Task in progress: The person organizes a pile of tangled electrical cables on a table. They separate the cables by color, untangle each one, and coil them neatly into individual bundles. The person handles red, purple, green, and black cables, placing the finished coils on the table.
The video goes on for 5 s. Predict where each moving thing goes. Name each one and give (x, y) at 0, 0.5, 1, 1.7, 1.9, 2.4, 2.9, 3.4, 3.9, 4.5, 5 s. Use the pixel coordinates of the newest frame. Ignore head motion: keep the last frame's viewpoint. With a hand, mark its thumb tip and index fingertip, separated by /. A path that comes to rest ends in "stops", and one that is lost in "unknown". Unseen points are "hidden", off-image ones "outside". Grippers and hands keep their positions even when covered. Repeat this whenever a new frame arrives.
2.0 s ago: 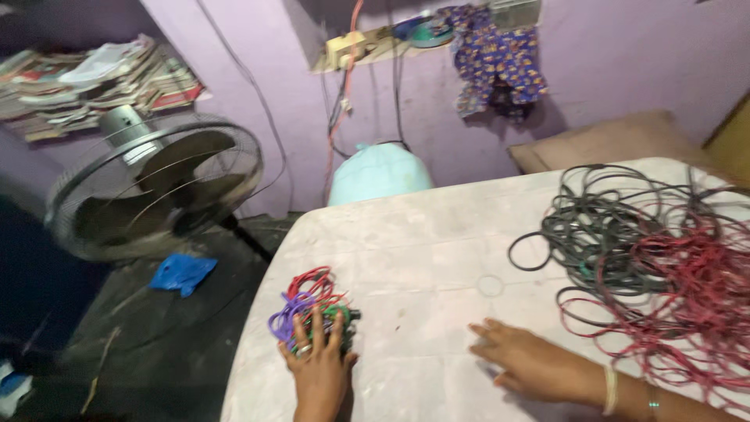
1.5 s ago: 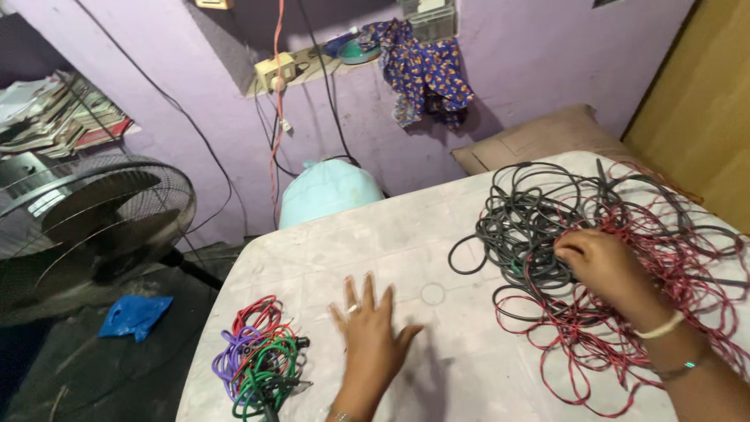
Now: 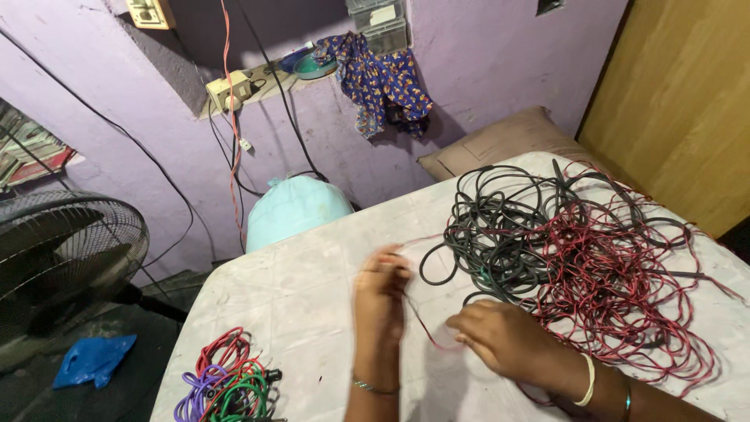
red and black twisted wire: (604, 281) (603, 285) (592, 287) (591, 284) (598, 265) (584, 276) (566, 268) (550, 291) (545, 294) (527, 272) (492, 306)
left hand: (391, 262)/(395, 249) (274, 293)/(277, 269) (151, 368)/(72, 394) (471, 310)/(436, 259) (475, 313)/(443, 261) (476, 344)/(486, 317) (239, 292)/(247, 288) (318, 277)/(329, 270) (411, 315)/(409, 288) (484, 308)/(487, 294) (138, 369)/(173, 333)
right hand: (465, 342)/(454, 326) (480, 283)/(482, 235) (458, 363)/(454, 354) (642, 199)/(659, 194) (531, 337)/(520, 296) (477, 333)/(468, 318) (456, 345)/(438, 315) (574, 247)/(566, 241) (559, 223)/(563, 223) (487, 315)/(486, 304) (522, 257)/(510, 253)

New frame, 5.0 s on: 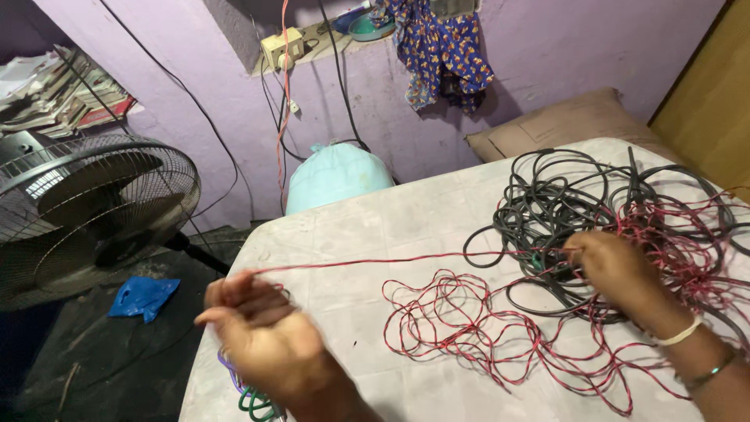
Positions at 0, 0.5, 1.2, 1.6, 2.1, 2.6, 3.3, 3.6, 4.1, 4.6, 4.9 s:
red and black twisted wire: (586, 305) (599, 285) (619, 290) (605, 291) (445, 316) (449, 363) (354, 377) (422, 251) (412, 269) (394, 240) (365, 244)
left hand: (198, 317)/(231, 288) (540, 330)/(520, 268) (359, 242)/(377, 251) (241, 282)/(270, 289) (224, 287)/(235, 290) (427, 263)/(432, 269) (358, 267)/(396, 255) (352, 257)/(341, 227) (386, 265)/(399, 276) (292, 254)/(307, 248) (246, 268)/(261, 245)
right hand: (582, 254)/(569, 249) (536, 334)/(530, 316) (470, 394)/(452, 322) (547, 357)/(546, 343) (646, 230)/(659, 204) (496, 314)/(489, 268) (447, 305)/(435, 260) (455, 265)/(451, 262) (460, 268)/(460, 262) (496, 224)/(502, 219) (490, 230)/(498, 225)

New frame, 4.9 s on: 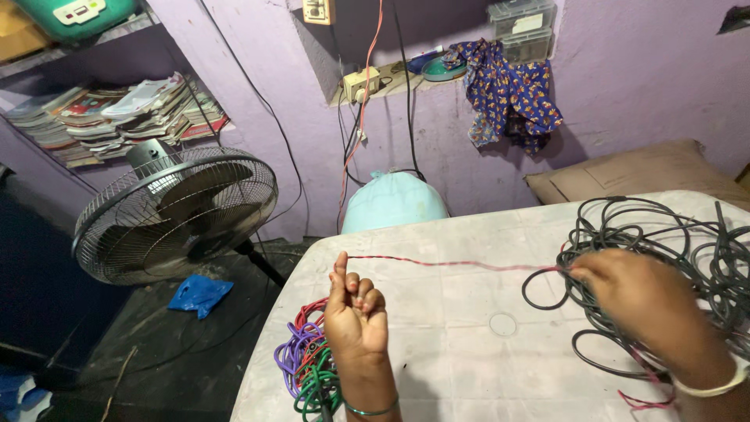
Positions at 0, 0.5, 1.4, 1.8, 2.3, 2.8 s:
red and black twisted wire: (469, 264) (506, 323) (454, 264) (444, 288) (506, 297) (495, 315)
left hand: (330, 274)/(344, 256) (504, 301)/(526, 308) (334, 281)/(346, 284) (336, 275)/(349, 275) (484, 298)/(501, 315) (483, 293)/(506, 308)
right hand: (572, 271)/(579, 266) (510, 322)/(513, 307) (593, 269)/(590, 265) (595, 296)/(584, 295) (519, 319)/(507, 296) (557, 366)/(535, 360)

